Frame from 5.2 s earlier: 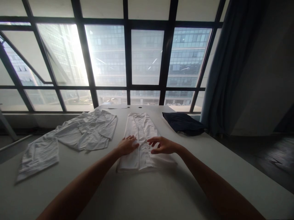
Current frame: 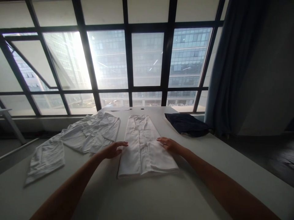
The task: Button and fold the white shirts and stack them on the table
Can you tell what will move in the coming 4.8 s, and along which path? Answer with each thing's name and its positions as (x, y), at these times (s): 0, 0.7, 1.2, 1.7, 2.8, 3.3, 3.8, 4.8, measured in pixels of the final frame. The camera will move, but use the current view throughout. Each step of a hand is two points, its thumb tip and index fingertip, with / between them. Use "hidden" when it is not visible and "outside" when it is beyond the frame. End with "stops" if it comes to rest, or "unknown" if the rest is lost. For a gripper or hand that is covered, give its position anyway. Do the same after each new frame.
white folded shirt: (143, 142) (144, 141) (142, 132) (143, 139) (143, 141) stops
left hand: (126, 151)/(129, 147) (125, 151)/(131, 148) (122, 123)/(123, 126) (128, 123)/(126, 127) (128, 134)/(122, 134) (127, 155)/(125, 150) (134, 151)/(134, 146) (138, 149)/(136, 142)
right hand: (161, 145)/(156, 142) (162, 149)/(158, 144) (165, 121)/(160, 124) (152, 125)/(153, 126) (157, 134)/(162, 134) (160, 149)/(162, 143) (155, 146)/(154, 135) (146, 149)/(149, 141)

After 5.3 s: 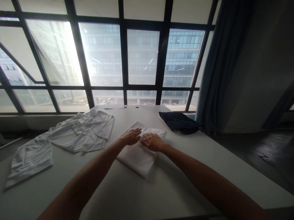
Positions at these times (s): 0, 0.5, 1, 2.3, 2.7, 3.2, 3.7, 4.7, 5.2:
white folded shirt: (140, 149) (138, 147) (139, 148) (136, 136) (137, 136) (137, 136) (138, 138) (154, 117) (176, 118)
left hand: (140, 139)/(142, 135) (136, 133)/(132, 128) (145, 129)/(145, 127) (137, 143)/(134, 138) (131, 143)/(130, 137) (131, 143)/(130, 137) (125, 141)/(121, 139) (129, 141)/(129, 141) (130, 140)/(131, 140)
right hand: (141, 143)/(142, 136) (146, 139)/(150, 133) (149, 138)/(150, 132) (141, 138)/(142, 133) (140, 143)/(144, 136) (144, 142)/(145, 136) (150, 135)/(153, 137) (163, 107)/(163, 105) (186, 108)/(191, 111)

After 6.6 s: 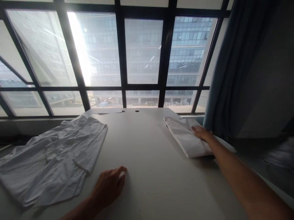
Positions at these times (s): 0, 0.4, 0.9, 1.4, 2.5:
white long-sleeved button shirt: (55, 159) (55, 159) (55, 159) (53, 166) (124, 195)
left hand: (123, 175)/(126, 171) (122, 176)/(125, 171) (99, 170)/(98, 164) (104, 177)/(104, 180) unknown
right hand: (192, 125)/(193, 126) (177, 142)/(182, 134) (173, 160)/(173, 149) (164, 173)/(160, 164) (174, 185)/(168, 185)

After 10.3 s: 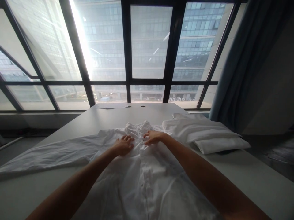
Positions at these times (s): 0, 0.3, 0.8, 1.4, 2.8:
left hand: (133, 143)/(134, 139) (129, 125)/(131, 123) (128, 127)/(131, 125) (134, 129)/(134, 126) (137, 128)/(138, 129)
right hand: (145, 144)/(143, 139) (138, 129)/(138, 129) (134, 128)/(136, 130) (143, 125)/(141, 124) (141, 130)/(140, 129)

